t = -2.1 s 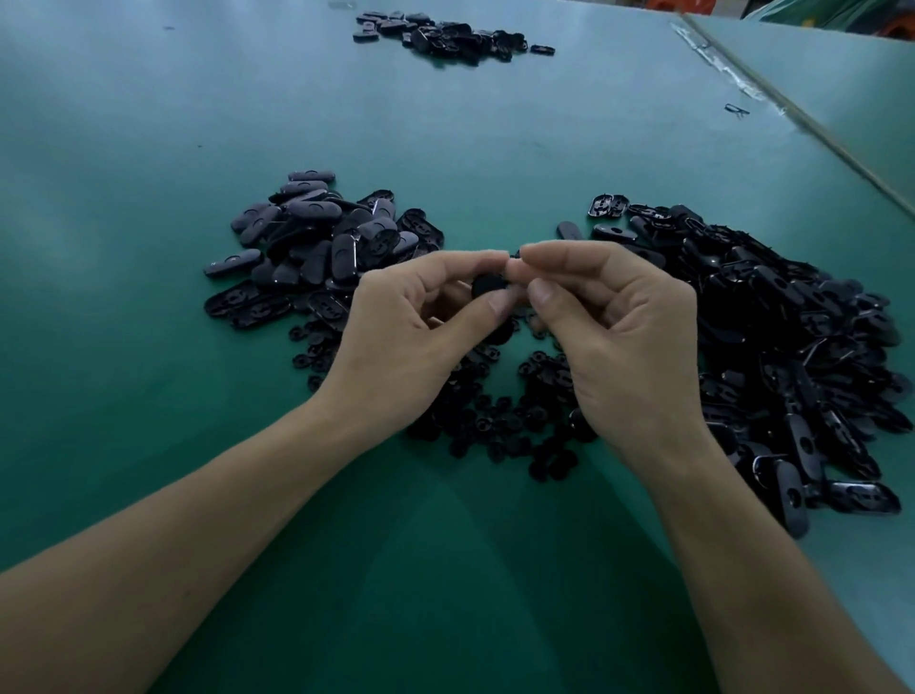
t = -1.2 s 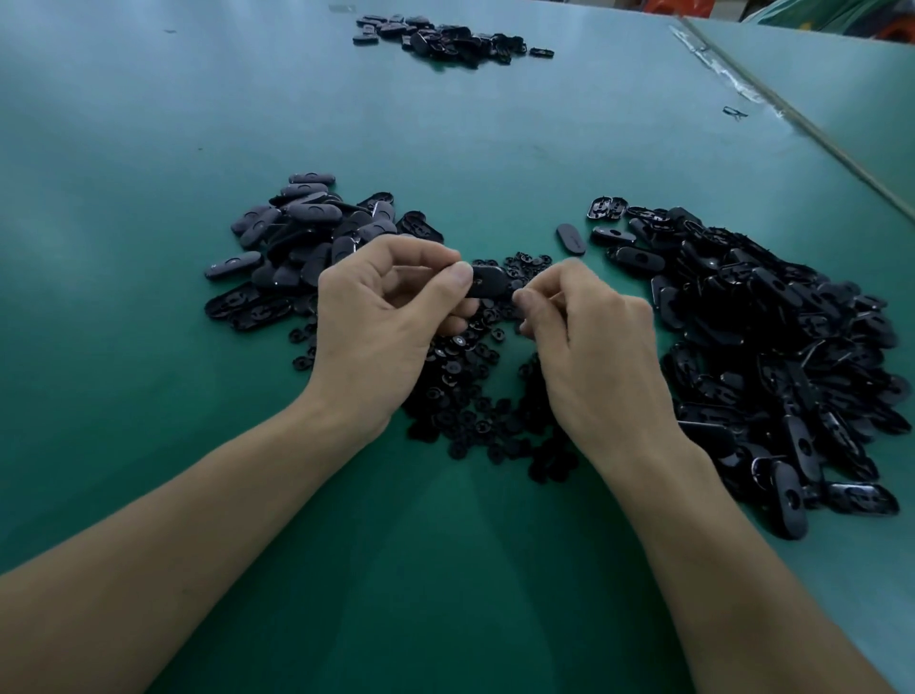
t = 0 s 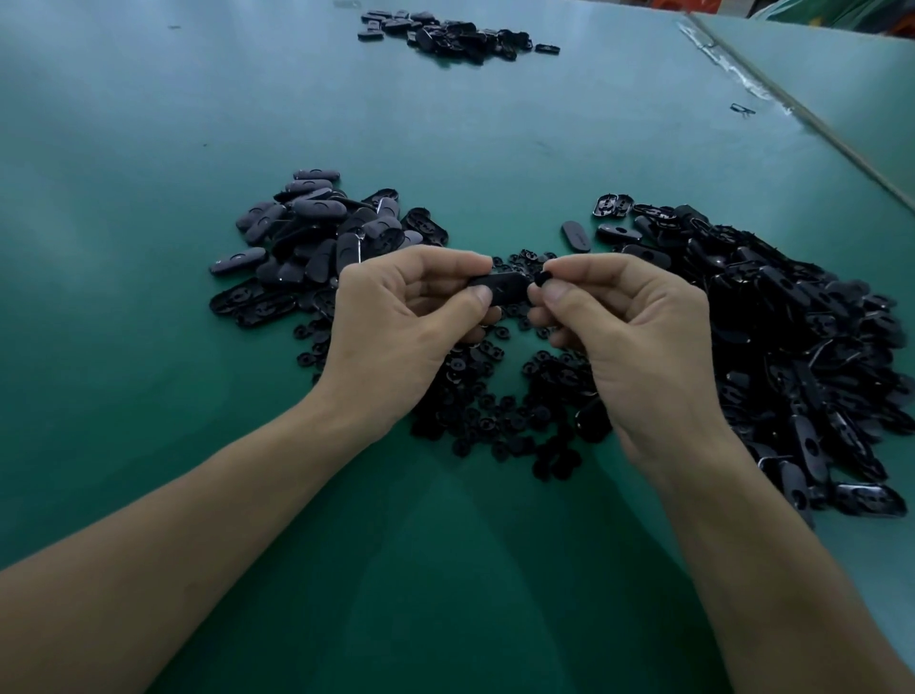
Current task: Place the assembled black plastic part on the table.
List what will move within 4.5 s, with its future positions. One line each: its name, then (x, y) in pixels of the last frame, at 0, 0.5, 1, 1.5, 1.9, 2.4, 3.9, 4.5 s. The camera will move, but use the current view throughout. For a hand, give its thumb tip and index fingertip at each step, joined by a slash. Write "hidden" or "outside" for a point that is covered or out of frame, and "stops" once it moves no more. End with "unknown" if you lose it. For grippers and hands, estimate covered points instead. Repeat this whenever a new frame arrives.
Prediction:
small round black plastic insert: (542, 278) (517, 290) hidden hidden hidden hidden hidden hidden
left hand: (484, 294)/(492, 270) (499, 306)/(507, 272) (504, 311)/(517, 278) (506, 306)/(514, 274) (504, 311)/(517, 285) (500, 304)/(504, 274) (505, 312)/(514, 278) (499, 308)/(497, 279)
right hand: (543, 285)/(546, 272) (524, 300)/(520, 285) (517, 306)/(515, 297) (518, 307)/(544, 308) (518, 307)/(547, 315) (512, 308)/(528, 313) (514, 310)/(517, 295) (522, 304)/(509, 286)

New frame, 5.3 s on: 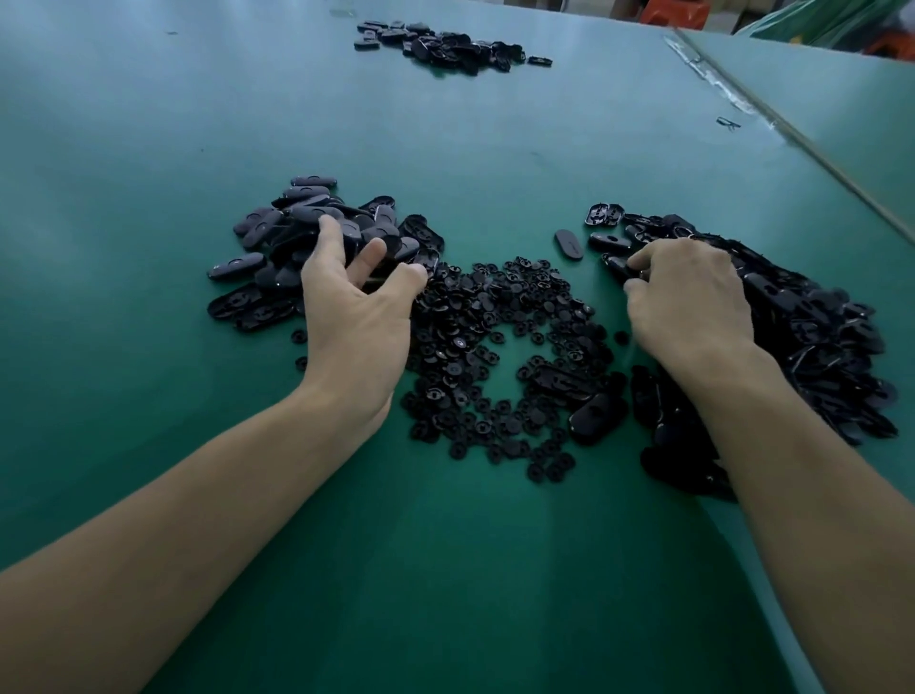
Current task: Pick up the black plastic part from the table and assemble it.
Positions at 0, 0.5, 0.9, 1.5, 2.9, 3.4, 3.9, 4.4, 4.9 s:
black oval plastic shell: (401, 273) (341, 248) stops
black oval plastic shell: (619, 266) (571, 248) (490, 288) (481, 279) (496, 303) (478, 297) (494, 302) (494, 305) (490, 312)
left hand: (419, 265)/(328, 216) (479, 284)/(489, 277) (479, 280)/(473, 285) (464, 280)/(467, 264) (492, 311)/(503, 283) (491, 308)/(492, 287) (499, 316)/(497, 283) (502, 318)/(501, 285) (495, 318)/(491, 287)
right hand: (635, 280)/(635, 261) (593, 239)/(578, 230) (507, 309)/(499, 288) (496, 314)/(499, 318) (506, 311)/(508, 306) (500, 311)/(490, 293) (506, 314)/(511, 295) (507, 313)/(511, 305) (506, 314)/(504, 304)

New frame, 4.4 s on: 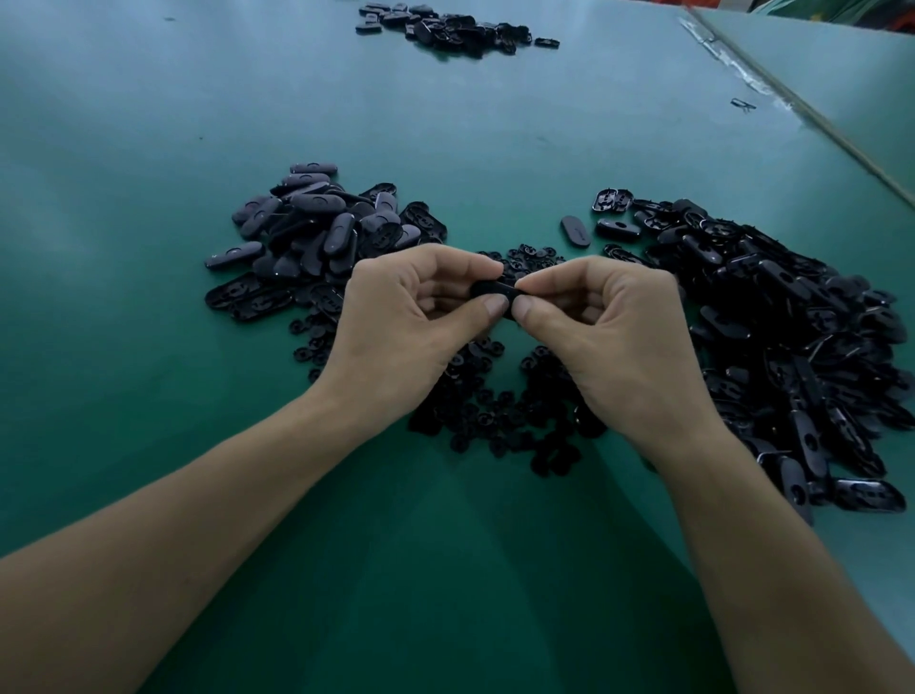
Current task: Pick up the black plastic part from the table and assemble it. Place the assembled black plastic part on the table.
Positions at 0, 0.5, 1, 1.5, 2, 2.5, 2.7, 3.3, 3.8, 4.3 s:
black oval plastic shell: (496, 291) (492, 297) (394, 221) (365, 226) (337, 230) stops
black oval plastic shell: hidden hidden hidden (616, 255) (599, 274) (546, 263) (507, 290) (490, 276) (459, 248) (481, 258)
left hand: (505, 306)/(504, 271) (498, 306)/(493, 273) (427, 248)/(390, 194) (412, 262)/(326, 192) (453, 266)/(460, 252) (489, 274)/(486, 251) (492, 285)/(493, 265) (506, 289)/(493, 259) (464, 260)/(466, 207) (475, 270)/(486, 235)
right hand: (511, 300)/(515, 292) (510, 301)/(507, 291) (628, 277)/(602, 230) (642, 259)/(619, 228) (591, 293)/(601, 253) (565, 263)/(559, 225) (520, 295)/(522, 266) (516, 281)/(508, 266) (513, 306)/(522, 292) (549, 276)/(549, 285)

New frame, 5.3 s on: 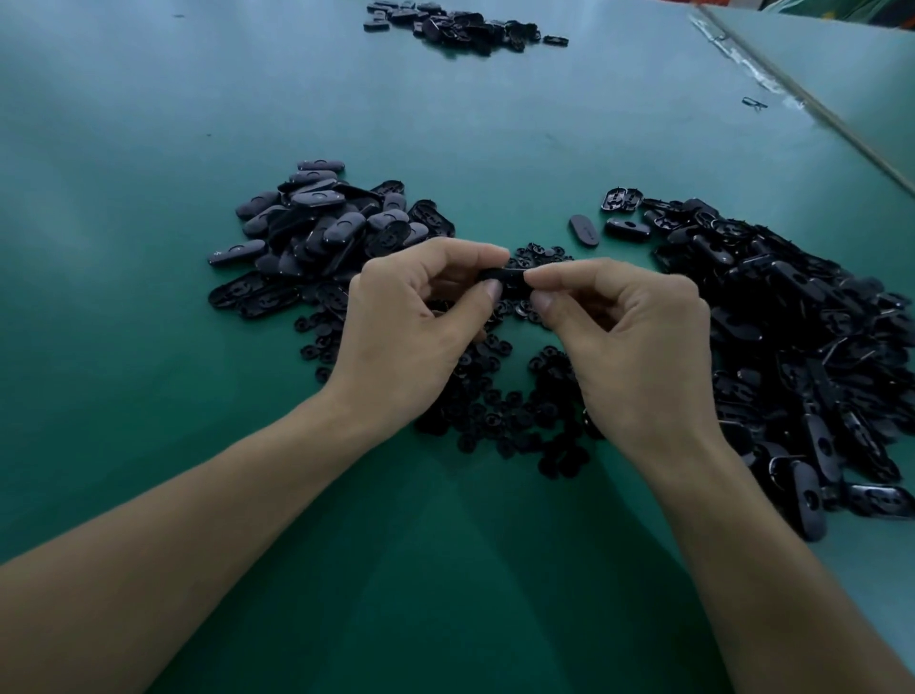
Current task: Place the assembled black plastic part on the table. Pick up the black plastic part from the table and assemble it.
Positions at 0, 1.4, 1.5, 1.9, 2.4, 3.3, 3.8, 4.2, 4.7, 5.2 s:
black oval plastic shell: (503, 282) (503, 288) (504, 289) (507, 291) (502, 296) (366, 233) (355, 239) stops
black oval plastic shell: hidden hidden hidden hidden hidden (666, 295) (581, 268) (524, 292) (495, 270) (492, 276)
left hand: (493, 284)/(507, 257) (506, 300)/(511, 268) (510, 302)/(511, 268) (512, 305)/(516, 264) (509, 304)/(508, 271) (423, 257)/(335, 184) (514, 292)/(512, 259) (508, 285)/(510, 265) (481, 274)/(488, 241) (478, 278)/(488, 251)
right hand: (530, 289)/(521, 269) (511, 303)/(511, 269) (513, 303)/(517, 274) (517, 301)/(524, 293) (520, 302)/(520, 295) (667, 318)/(663, 279) (572, 278)/(565, 264) (536, 287)/(540, 262) (535, 297)/(533, 301) (550, 279)/(542, 249)

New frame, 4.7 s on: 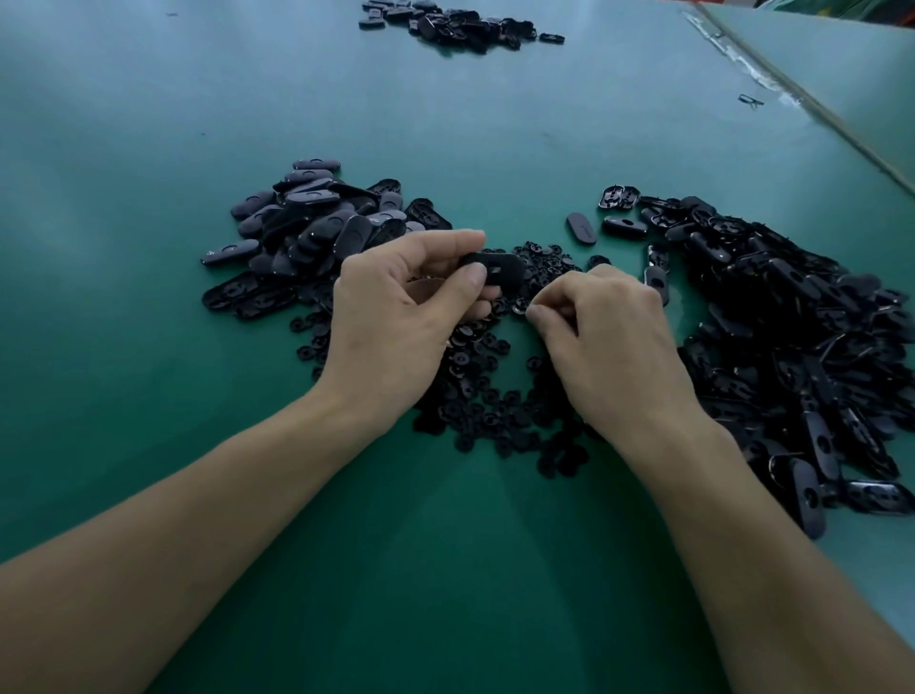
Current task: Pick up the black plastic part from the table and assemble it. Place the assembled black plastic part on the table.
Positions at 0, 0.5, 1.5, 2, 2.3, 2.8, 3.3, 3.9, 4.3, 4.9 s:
black oval plastic shell: (493, 269) (490, 275) (505, 291) (504, 291) (495, 288) (502, 287) (500, 295) (496, 291) (380, 222) (383, 215)
left hand: (480, 273)/(486, 240) (476, 277)/(486, 249) (503, 300)/(516, 273) (510, 305)/(520, 274) (511, 306)/(510, 272) (511, 304)/(510, 265) (512, 312)/(508, 273) (494, 297)/(497, 273) (412, 243)/(365, 196) (476, 262)/(471, 222)
right hand: (534, 296)/(531, 300) (549, 277)/(541, 248) (514, 294)/(518, 286) (514, 297)/(527, 295) (508, 295)/(517, 287) (518, 303)/(518, 278) (514, 303)/(515, 296) (552, 270)/(538, 260) (651, 307)/(625, 279) (566, 283)/(564, 236)

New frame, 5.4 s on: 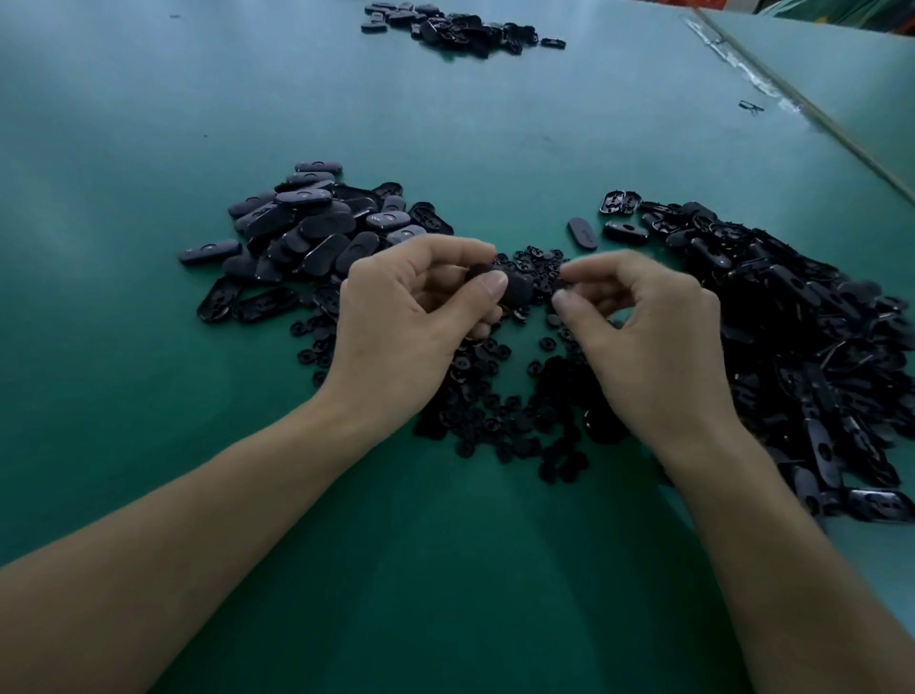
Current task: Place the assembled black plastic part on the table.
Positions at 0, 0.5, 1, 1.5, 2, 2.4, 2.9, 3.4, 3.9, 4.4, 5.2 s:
black oval plastic shell: (502, 285) (493, 274) (493, 273) (498, 285) (493, 285) (496, 281) (515, 281) (520, 288) (507, 278) stops
small round black plastic insert: hidden hidden (547, 288) (547, 279) (547, 269) (550, 275) (535, 278) (530, 284) (553, 270) (542, 276) (540, 280)
left hand: (499, 280)/(496, 257) (472, 264)/(479, 252) (478, 276)/(486, 255) (520, 291)/(526, 259) (498, 276)/(495, 249) (486, 265)/(479, 260) (504, 291)/(510, 261) (517, 307)/(524, 276) (487, 284)/(495, 261) stops
right hand: (557, 290)/(554, 273) (530, 319)/(540, 331) (541, 293)/(534, 269) (527, 283)/(528, 269) (543, 270)/(549, 255) (546, 281)/(554, 274) (531, 287)/(539, 281) (523, 295)/(531, 285) (546, 280)/(544, 253) (547, 287)/(545, 269) (540, 286)/(545, 274)

